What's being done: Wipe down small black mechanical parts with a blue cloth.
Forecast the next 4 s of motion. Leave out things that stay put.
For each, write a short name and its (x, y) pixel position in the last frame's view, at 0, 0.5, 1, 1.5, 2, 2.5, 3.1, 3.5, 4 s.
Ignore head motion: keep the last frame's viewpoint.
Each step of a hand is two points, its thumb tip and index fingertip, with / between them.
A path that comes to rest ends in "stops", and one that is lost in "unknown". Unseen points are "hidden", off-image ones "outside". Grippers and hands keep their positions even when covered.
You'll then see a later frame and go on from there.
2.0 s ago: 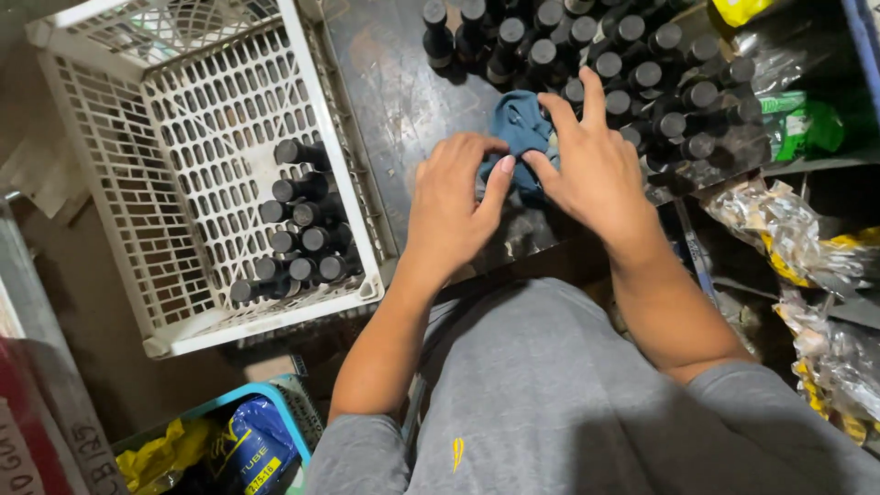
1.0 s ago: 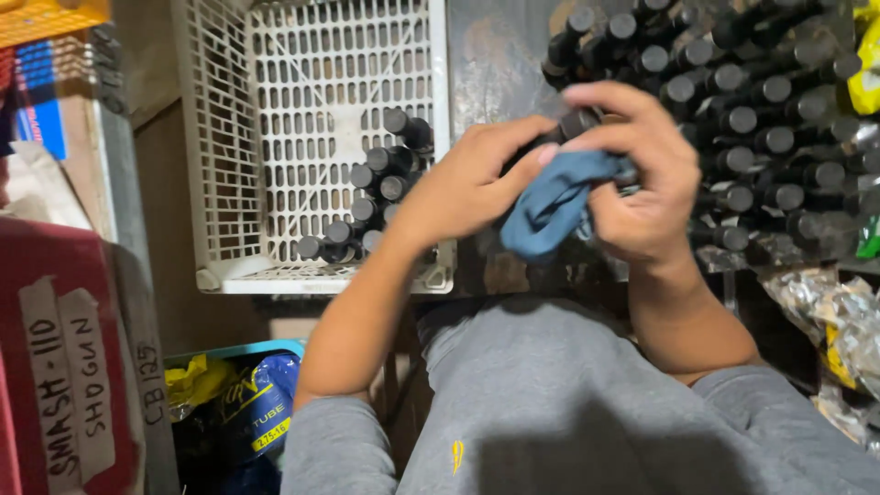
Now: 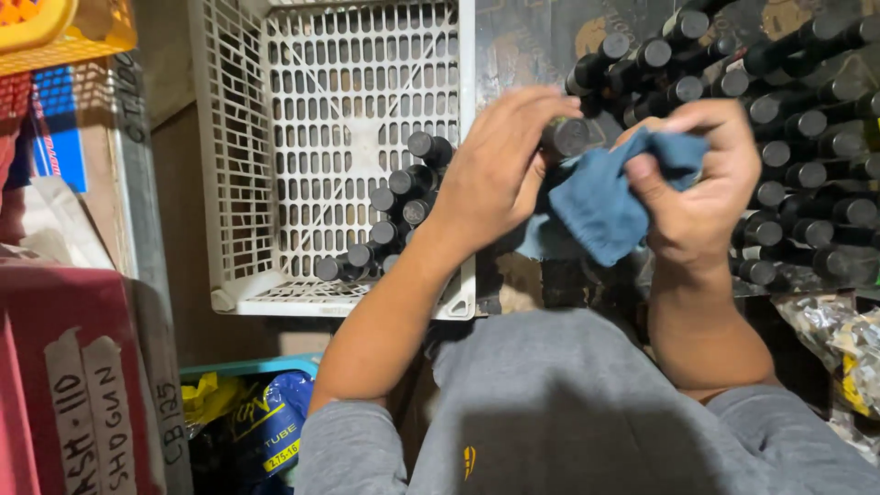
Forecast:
blue cloth: (615, 195) (579, 208) (579, 222) (584, 232) (584, 232) (581, 223) stops
left hand: (540, 156)/(570, 110) (562, 176)/(567, 149) (550, 172)/(586, 147) (549, 184)/(586, 156) (559, 186)/(591, 151) (552, 198)/(585, 151) (567, 183)/(569, 159) (540, 178)/(573, 166) (555, 187)/(576, 167)
right hand: (629, 166)/(672, 131) (580, 179)/(566, 138) (592, 168)/(576, 163) (597, 177)/(585, 169) (592, 187)/(581, 171) (590, 177)/(577, 169) (579, 182)/(570, 176) (581, 183)/(578, 183) (592, 175)/(595, 182)

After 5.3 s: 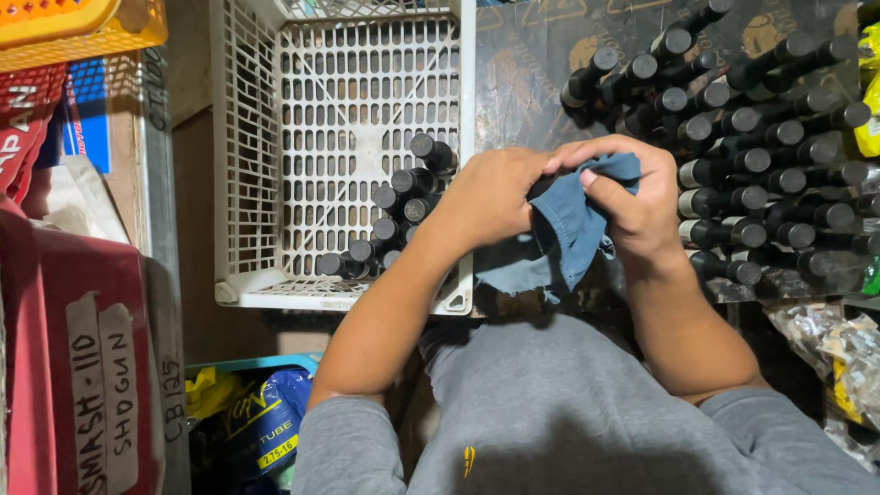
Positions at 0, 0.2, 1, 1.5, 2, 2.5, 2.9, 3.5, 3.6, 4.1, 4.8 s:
blue cloth: (567, 228) (569, 232) (559, 239) (566, 237) (559, 229) (559, 227) (554, 225) (554, 230) (556, 227) (562, 212) (595, 142)
small black bottle with label: hidden (542, 188) (535, 190) (531, 191) (527, 178) (521, 181) (522, 181) (517, 179) (519, 180) (528, 171) (532, 160)
left hand: (562, 198)/(539, 184) (555, 200)/(536, 184) (533, 216)/(521, 193) (543, 201)/(536, 182) (540, 196)/(543, 175) (535, 193)/(534, 179) (537, 193)/(546, 170) (539, 186)/(536, 175) (536, 190)/(538, 175) (547, 180)/(559, 151) (530, 158)/(556, 114)
right hand: (574, 180)/(565, 170) (566, 185)/(561, 177) (553, 191)/(548, 183) (566, 190)/(559, 179) (562, 183)/(569, 161) (568, 178)/(562, 155) (556, 176)/(561, 157) (561, 182)/(565, 166) (571, 176)/(572, 161) (572, 166)/(593, 152) (611, 150)/(630, 99)

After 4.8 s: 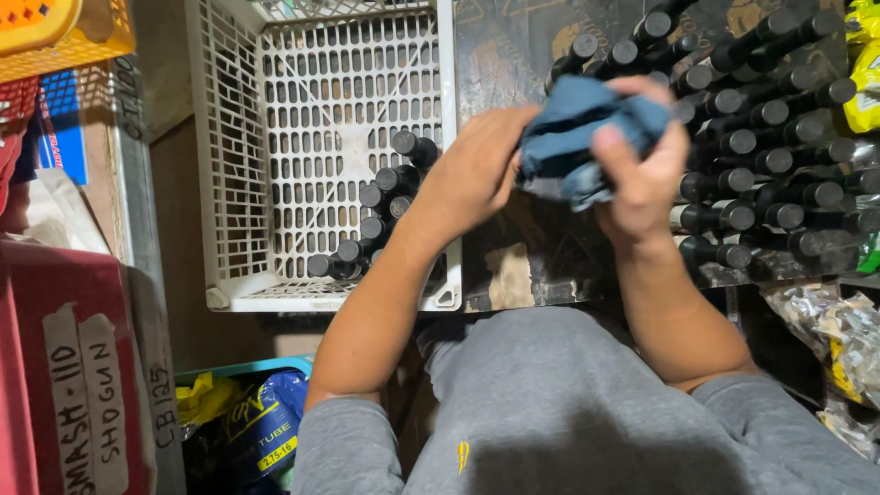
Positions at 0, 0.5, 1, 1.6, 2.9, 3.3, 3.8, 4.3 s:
blue cloth: (584, 135) (581, 158) (574, 178) (594, 158) (591, 167) (576, 175) (574, 181) (561, 183)
small black bottle with label: (522, 156) (525, 147) (524, 155) (559, 170) (574, 150) (562, 149) (558, 148) (544, 144)
left hand: (520, 153)/(543, 108) (546, 166)/(563, 139) (536, 169)/(568, 137) (564, 183)/(570, 148) (562, 185)/(559, 145) (555, 193)/(541, 142) (549, 186)/(530, 137) (534, 179)/(517, 134)
right hand: (600, 142)/(617, 90) (552, 132)/(560, 123) (559, 156)/(566, 147) (571, 133)/(573, 122) (640, 117)/(595, 112) (598, 115)/(579, 110) (599, 117)/(576, 116) (579, 120)/(568, 122)

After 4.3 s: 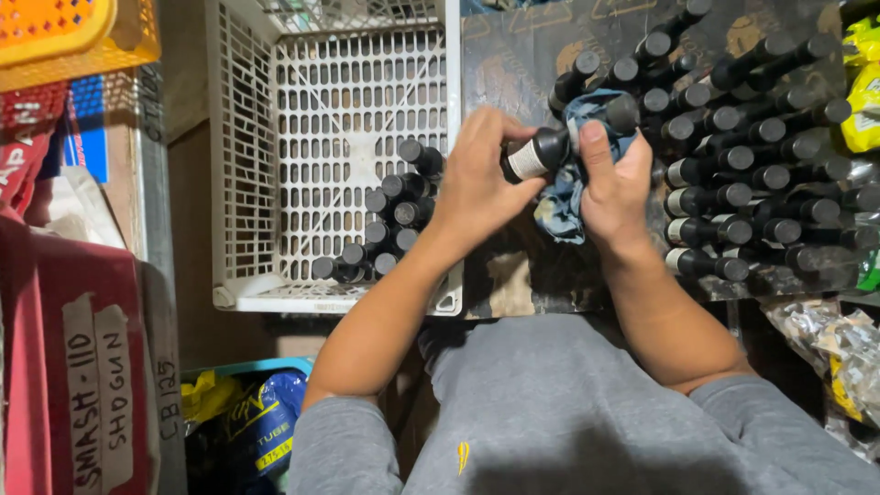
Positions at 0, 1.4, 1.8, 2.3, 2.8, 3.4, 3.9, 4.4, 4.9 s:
blue cloth: (569, 184) (564, 193) (560, 197) (577, 185) (568, 184) (556, 195) (561, 195) (575, 188) (549, 207)
small black bottle with label: (554, 146) (573, 138) (576, 142) (574, 146) (557, 140) (552, 133) (576, 143) (576, 148) (553, 119)
left hand: (543, 181)/(528, 135) (550, 175)/(561, 140) (558, 173)/(572, 146) (558, 172)/(572, 143) (553, 180)/(541, 124) (544, 165)/(532, 120) (543, 155)/(551, 112) (573, 190)/(562, 127) (542, 148)/(545, 96)
right hand: (589, 123)/(578, 125) (564, 138)/(577, 120) (576, 133)/(574, 124) (612, 107)/(587, 121) (576, 123)/(565, 124) (531, 151)/(545, 136) (567, 137)/(579, 109) (588, 136)/(587, 133) (570, 146)/(570, 89)

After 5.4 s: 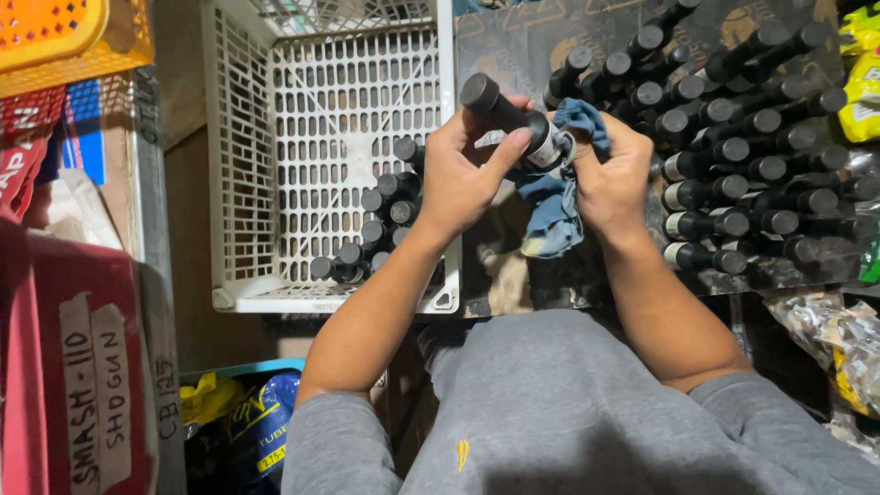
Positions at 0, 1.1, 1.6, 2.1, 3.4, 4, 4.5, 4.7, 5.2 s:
blue cloth: (558, 193) (540, 195) (557, 180) (558, 197) (571, 198) (556, 198) (559, 195) (556, 201) (549, 199)
small black bottle with label: (525, 131) (518, 127) (530, 123) (530, 126) (554, 131) (547, 128) (545, 122) (534, 115) (544, 126)
left hand: (526, 141)/(523, 106) (520, 137)/(504, 100) (527, 133)/(517, 90) (536, 136)/(525, 96) (553, 141)/(556, 97) (545, 143)/(543, 93) (543, 135)/(550, 87) (550, 136)/(540, 86) (553, 143)/(557, 108)
right hand: (564, 133)/(553, 119) (538, 150)/(526, 113) (627, 136)/(540, 101) (546, 163)/(552, 132) (566, 154)/(568, 121) (546, 168)/(548, 143) (558, 140)/(547, 117) (548, 152)/(546, 150) (546, 157)/(560, 141)

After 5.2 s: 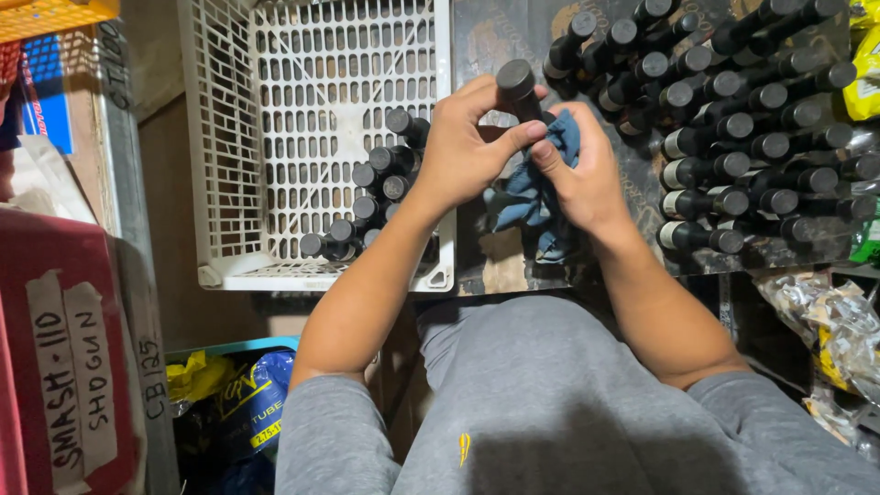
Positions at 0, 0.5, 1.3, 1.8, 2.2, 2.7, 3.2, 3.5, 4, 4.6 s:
blue cloth: (533, 190) (543, 195) (540, 176) (383, 264) (321, 293) (315, 284) (326, 273) (396, 243) (627, 207) (675, 200)
small black bottle with label: (529, 113) (529, 115) (496, 143) (340, 193) (291, 239) (304, 257) (315, 250) (332, 244) (361, 234) (361, 234)
left hand: (538, 131)/(543, 94) (525, 126)/(533, 79) (498, 166)/(492, 124) (335, 232)/(298, 211) (283, 270)/(245, 256) (287, 283)/(276, 249) (285, 278)/(288, 245) (337, 237)/(345, 214) (596, 204)/(612, 180) (635, 206)/(646, 186)
right hand: (531, 146)/(545, 128) (539, 150)/(540, 111) (529, 154)/(513, 139) (378, 249)/(341, 197) (313, 282)/(269, 251) (299, 277)/(276, 252) (310, 263)/(289, 246) (392, 218)/(376, 208) (639, 179)/(656, 132) (675, 182)/(708, 131)

